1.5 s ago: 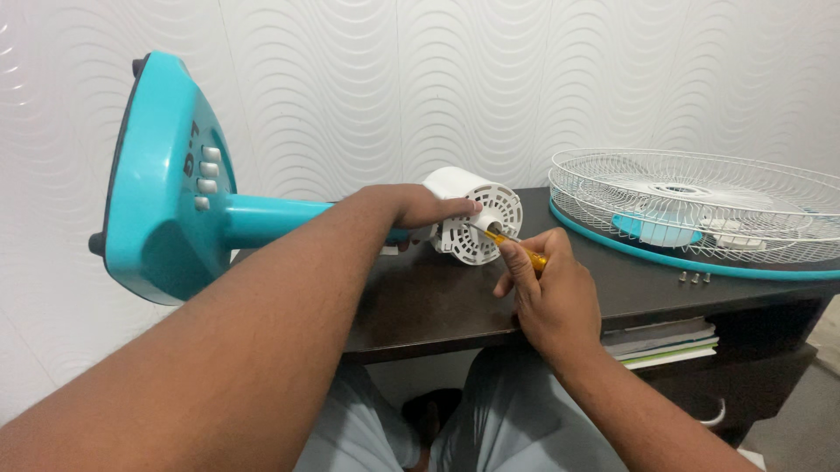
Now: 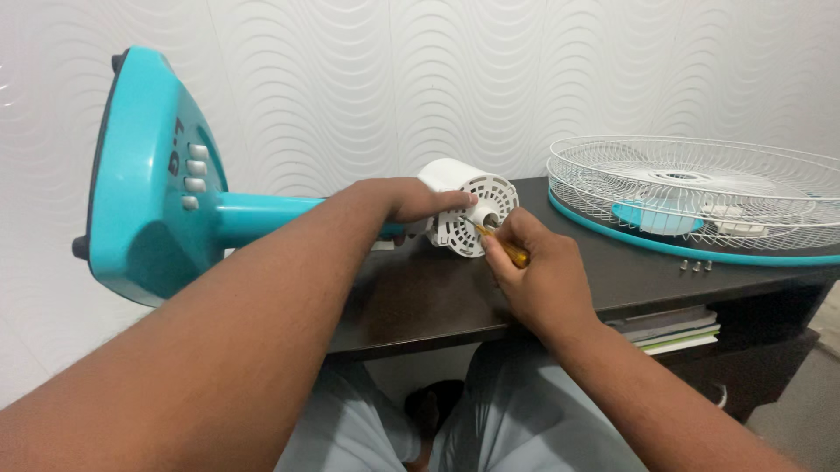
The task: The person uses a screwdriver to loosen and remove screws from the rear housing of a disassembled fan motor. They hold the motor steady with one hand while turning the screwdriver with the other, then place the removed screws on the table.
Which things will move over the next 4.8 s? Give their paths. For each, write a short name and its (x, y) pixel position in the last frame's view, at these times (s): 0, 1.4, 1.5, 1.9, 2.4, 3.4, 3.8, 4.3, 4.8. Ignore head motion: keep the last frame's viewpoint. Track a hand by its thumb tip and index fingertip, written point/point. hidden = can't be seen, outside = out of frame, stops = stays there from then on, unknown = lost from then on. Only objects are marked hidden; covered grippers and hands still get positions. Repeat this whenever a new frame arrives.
right hand: (486, 233)/(502, 239) (497, 234)/(510, 236) (495, 233)/(508, 233) (499, 227)/(515, 234) (500, 229)/(516, 241) (495, 252)/(499, 237) (503, 241)/(512, 236) stops

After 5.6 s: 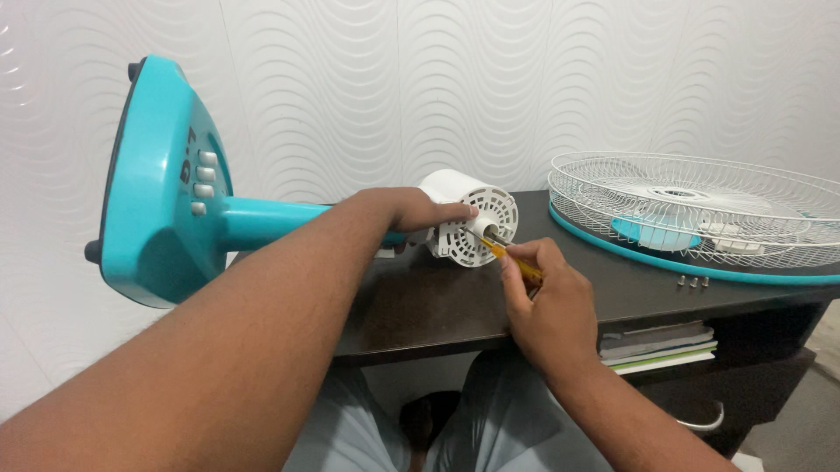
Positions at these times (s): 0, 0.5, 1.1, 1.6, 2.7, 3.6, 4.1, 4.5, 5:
yellow-handled screwdriver: (500, 253) (479, 273) (506, 251) (506, 247) (505, 251) (499, 256) (493, 259) (490, 256) (495, 262)
right hand: (507, 260)/(514, 255) (488, 259)/(500, 269) (512, 249)/(513, 252) (514, 256)/(510, 242) (510, 260)/(517, 256) (502, 266)/(511, 254) (501, 266)/(508, 260) (490, 273)/(496, 258) (495, 276)/(500, 259)

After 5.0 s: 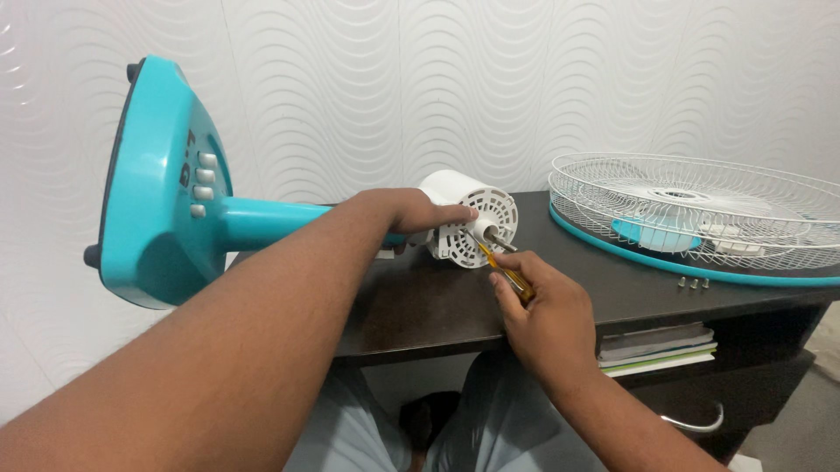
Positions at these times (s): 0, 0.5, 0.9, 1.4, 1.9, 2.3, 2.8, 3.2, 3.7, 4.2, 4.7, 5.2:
yellow-handled screwdriver: (496, 264) (494, 259) (499, 266) (499, 255) (499, 239) (501, 244) stops
right hand: (496, 278)/(502, 260) (499, 268)/(509, 253) (496, 279)/(500, 253) (496, 261)/(505, 255) (501, 223)/(516, 241) (488, 241)/(499, 240) (500, 235)/(510, 241) (505, 226)/(515, 247) (503, 231)/(514, 236) (500, 233)/(509, 238) (491, 243)/(500, 235) (494, 249)/(495, 239)

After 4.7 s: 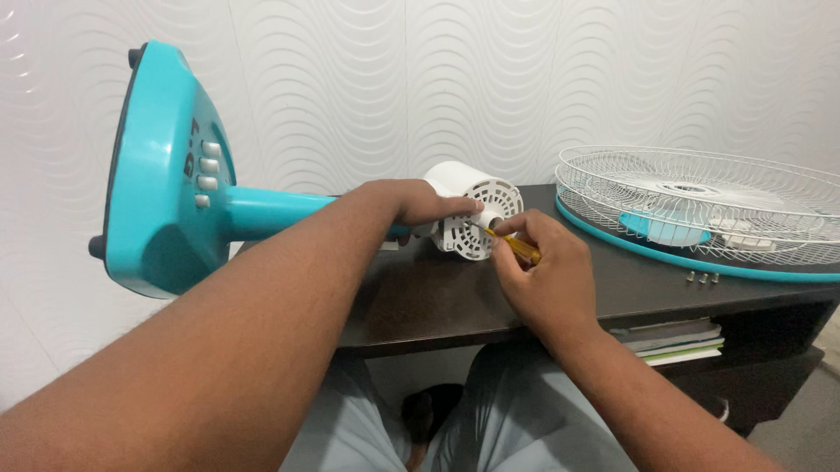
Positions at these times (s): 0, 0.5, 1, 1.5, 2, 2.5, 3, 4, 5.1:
yellow-handled screwdriver: (504, 240) (507, 241) (545, 206) (511, 186) (500, 190) stops
left hand: (481, 212)/(438, 229) (480, 210)/(438, 230) (483, 211)/(440, 227) (486, 208)/(443, 229) (486, 209)/(440, 229) (490, 202)/(449, 227) (492, 197)/(453, 224) (492, 203)/(456, 208) (490, 203)/(461, 211)
right hand: (495, 235)/(504, 227) (498, 242)/(500, 232) (516, 215)/(512, 210) (477, 231)/(491, 218) (478, 229)/(487, 221) (479, 229)/(487, 223) (475, 232)/(486, 226) (470, 237)/(485, 227) (475, 231)/(484, 227)

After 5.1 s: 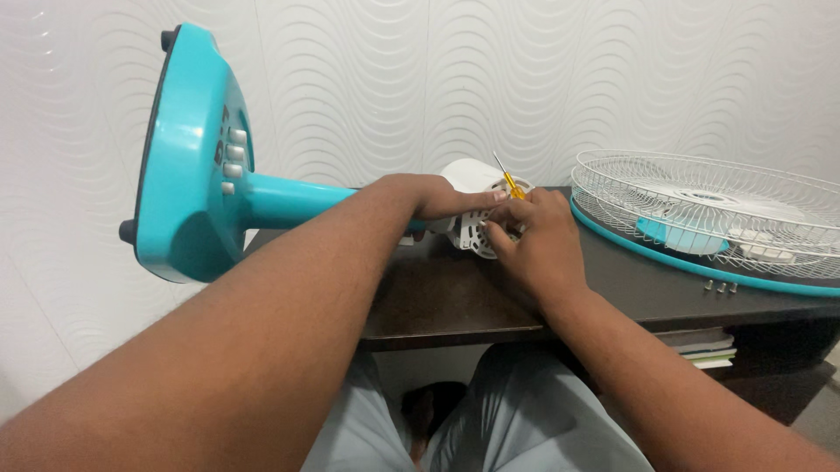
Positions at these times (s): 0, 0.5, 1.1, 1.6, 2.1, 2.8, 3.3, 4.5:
yellow-handled screwdriver: (514, 189) (514, 187) (515, 190) (535, 183) (571, 194) (592, 213) (645, 231) (807, 279)
small metal screw: (483, 222) (482, 221) (483, 223) (502, 213) hidden hidden hidden (738, 289)
left hand: (505, 201)/(473, 208) (505, 199)/(475, 207) (502, 201)/(469, 207) (507, 201)/(470, 207) (508, 202)/(469, 205) (510, 205)/(462, 213) (504, 206)/(456, 213) (500, 209)/(447, 230)
right hand: (489, 228)/(499, 224) (487, 228)/(498, 224) (487, 230)/(498, 225) (506, 217)/(515, 219) (543, 207)/(540, 214) (559, 218)/(557, 214) (604, 251)/(604, 242) (748, 297)/(750, 298)

